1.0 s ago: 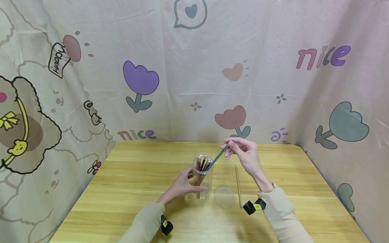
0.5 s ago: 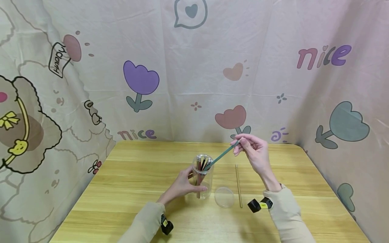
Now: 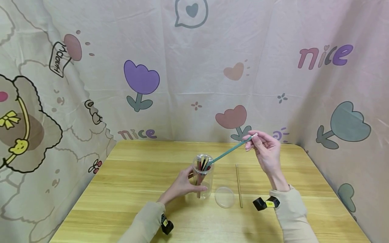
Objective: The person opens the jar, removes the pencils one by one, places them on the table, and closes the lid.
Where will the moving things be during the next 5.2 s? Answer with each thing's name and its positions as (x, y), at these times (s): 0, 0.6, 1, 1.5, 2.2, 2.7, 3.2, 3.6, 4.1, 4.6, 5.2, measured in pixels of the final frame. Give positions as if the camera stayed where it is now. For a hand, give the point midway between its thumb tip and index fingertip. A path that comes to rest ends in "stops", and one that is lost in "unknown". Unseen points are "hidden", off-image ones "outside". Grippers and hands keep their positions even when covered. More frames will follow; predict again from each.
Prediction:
green pencil: (232, 150) (246, 149) (248, 157) (247, 168) (247, 176) (245, 180) (245, 183) (244, 184) (243, 185) stops
right hand: (249, 136) (265, 135) (262, 138) (249, 144) (243, 155) (241, 159) (240, 163) (238, 165) (237, 167) stops

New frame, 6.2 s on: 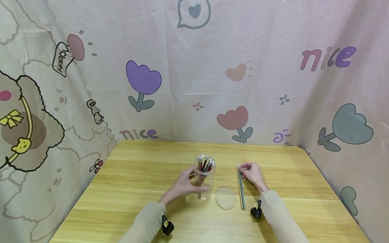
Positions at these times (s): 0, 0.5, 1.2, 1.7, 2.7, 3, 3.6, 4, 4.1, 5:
right hand: (237, 170) (236, 170) (237, 169) (235, 165) (220, 158) (212, 161) (207, 163) stops

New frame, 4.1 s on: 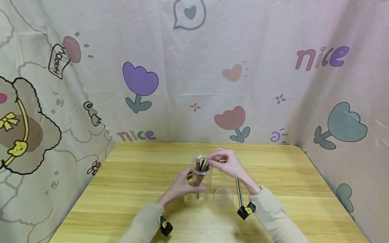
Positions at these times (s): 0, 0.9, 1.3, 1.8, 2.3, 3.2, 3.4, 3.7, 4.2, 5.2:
green pencil: hidden (202, 167) (202, 167) (202, 167) (203, 168) (203, 169) (204, 167) (205, 163) (210, 158) (223, 149)
right hand: (204, 163) (203, 162) (204, 159) (203, 162) (201, 163) (203, 159) (206, 154) (210, 150) (216, 145) (237, 136)

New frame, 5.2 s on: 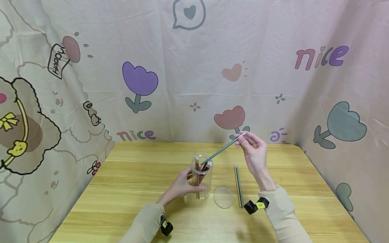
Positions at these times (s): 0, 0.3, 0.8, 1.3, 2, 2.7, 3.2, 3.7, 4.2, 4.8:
green pencil: (222, 149) (228, 145) (234, 145) (243, 152) (247, 166) (247, 176) (245, 179) (245, 181) (244, 183) (244, 185)
right hand: (237, 136) (245, 133) (253, 132) (257, 132) (248, 143) (243, 154) (239, 157) (238, 160) (238, 162) (238, 165)

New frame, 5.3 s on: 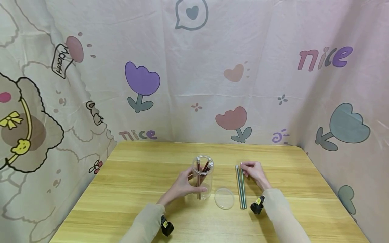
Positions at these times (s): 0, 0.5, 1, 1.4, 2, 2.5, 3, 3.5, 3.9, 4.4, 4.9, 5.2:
right hand: (238, 167) (238, 168) (237, 169) (237, 169) (237, 170) (237, 169) (238, 168) (239, 162) (235, 156) (223, 156) (211, 163) (208, 165)

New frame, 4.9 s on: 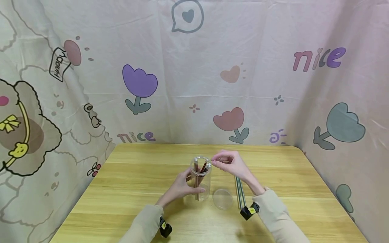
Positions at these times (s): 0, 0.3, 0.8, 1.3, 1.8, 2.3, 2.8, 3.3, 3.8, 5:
dark blue pencil: (202, 174) (202, 174) (202, 174) (203, 174) (206, 175) (207, 172) (209, 167) (213, 163) (220, 159) (237, 155)
right hand: (208, 163) (205, 165) (202, 166) (200, 164) (203, 159) (209, 152) (213, 150) (222, 147) (234, 143) (257, 144)

